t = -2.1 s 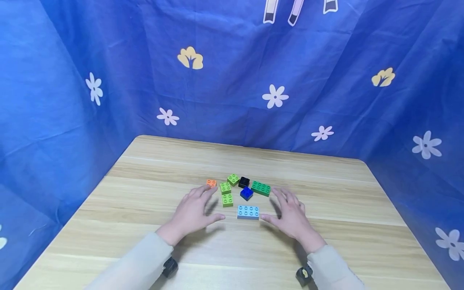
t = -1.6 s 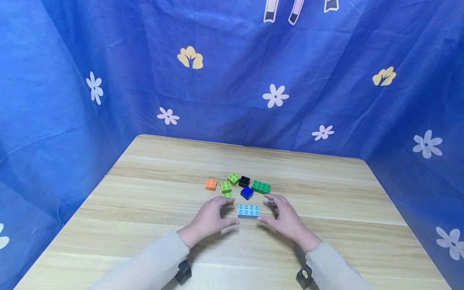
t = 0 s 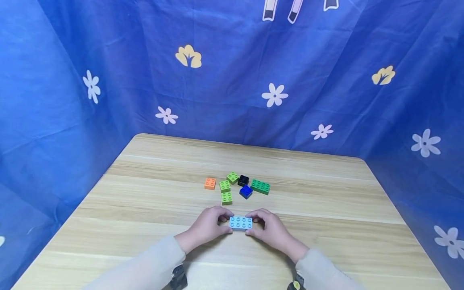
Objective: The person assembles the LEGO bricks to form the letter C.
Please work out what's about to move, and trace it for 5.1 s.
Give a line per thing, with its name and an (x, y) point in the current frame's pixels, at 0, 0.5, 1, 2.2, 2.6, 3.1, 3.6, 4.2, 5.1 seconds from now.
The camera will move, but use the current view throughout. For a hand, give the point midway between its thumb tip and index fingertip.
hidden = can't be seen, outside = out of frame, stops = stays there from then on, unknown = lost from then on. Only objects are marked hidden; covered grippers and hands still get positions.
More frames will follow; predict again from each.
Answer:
light blue long brick: (241, 223) (237, 231) (237, 234) stops
dark blue square brick: (246, 192) (246, 192) (246, 192) (246, 192) (246, 193) (249, 199) (251, 214) (252, 230) (250, 233)
left hand: (220, 224) (217, 233) (216, 237) stops
right hand: (234, 226) (230, 235) (230, 237) (236, 195) (235, 194) (238, 200) (240, 216) (240, 232) (238, 235)

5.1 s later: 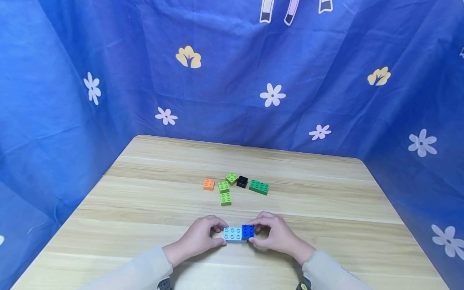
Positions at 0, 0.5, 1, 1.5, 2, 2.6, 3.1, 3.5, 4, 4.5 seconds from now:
orange square brick: (209, 184) (209, 184) (209, 184) (209, 184) (209, 184) (209, 186) (210, 197) (217, 214) (222, 229) (223, 231)
left hand: (214, 237) (214, 237) (199, 219) (189, 193) (193, 183) (194, 187) (195, 199) (204, 217) (208, 232) (209, 235)

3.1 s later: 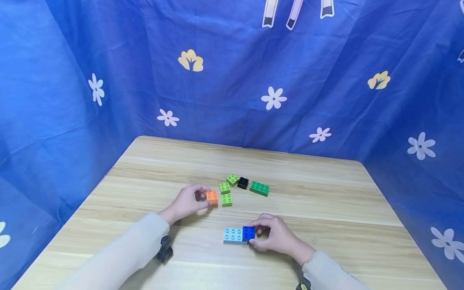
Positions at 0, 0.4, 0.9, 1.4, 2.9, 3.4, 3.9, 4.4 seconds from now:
orange square brick: (212, 197) (219, 215) (223, 229) stops
left hand: (197, 199) (205, 217) (210, 233) stops

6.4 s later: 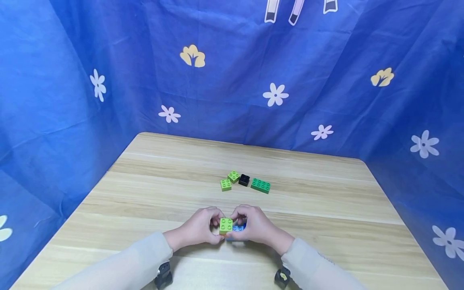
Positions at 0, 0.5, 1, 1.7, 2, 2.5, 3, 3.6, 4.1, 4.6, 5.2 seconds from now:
lime green square brick: (225, 184) (225, 184) (225, 184) (225, 184) (225, 185) (225, 187) (217, 196) (220, 210) (224, 221) stops
left hand: (211, 233) (211, 234) (209, 227) (207, 185) (211, 184) (212, 187) (204, 198) (208, 213) (211, 224) stops

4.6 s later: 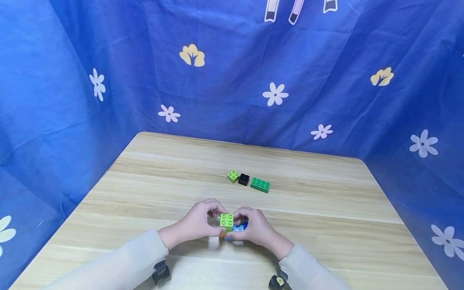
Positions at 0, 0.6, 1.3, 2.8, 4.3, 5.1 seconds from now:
lime green square brick: (233, 176) (233, 176) (233, 176) (233, 175) (223, 192) (226, 215)
left hand: (214, 225) (213, 226) (212, 224) (220, 176) (211, 193) (214, 217)

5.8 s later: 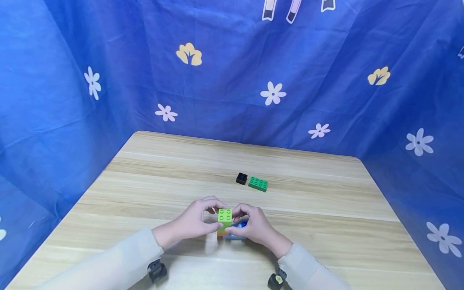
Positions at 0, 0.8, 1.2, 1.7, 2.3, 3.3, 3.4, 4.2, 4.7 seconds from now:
dark green long brick: (258, 184) (258, 184) (258, 184) (258, 184) (258, 183) (248, 209) (247, 212) (243, 220) (242, 221)
right hand: (216, 225) (221, 220) (239, 200) (250, 185) (247, 184) (235, 208) (235, 211) (230, 220) (229, 222)

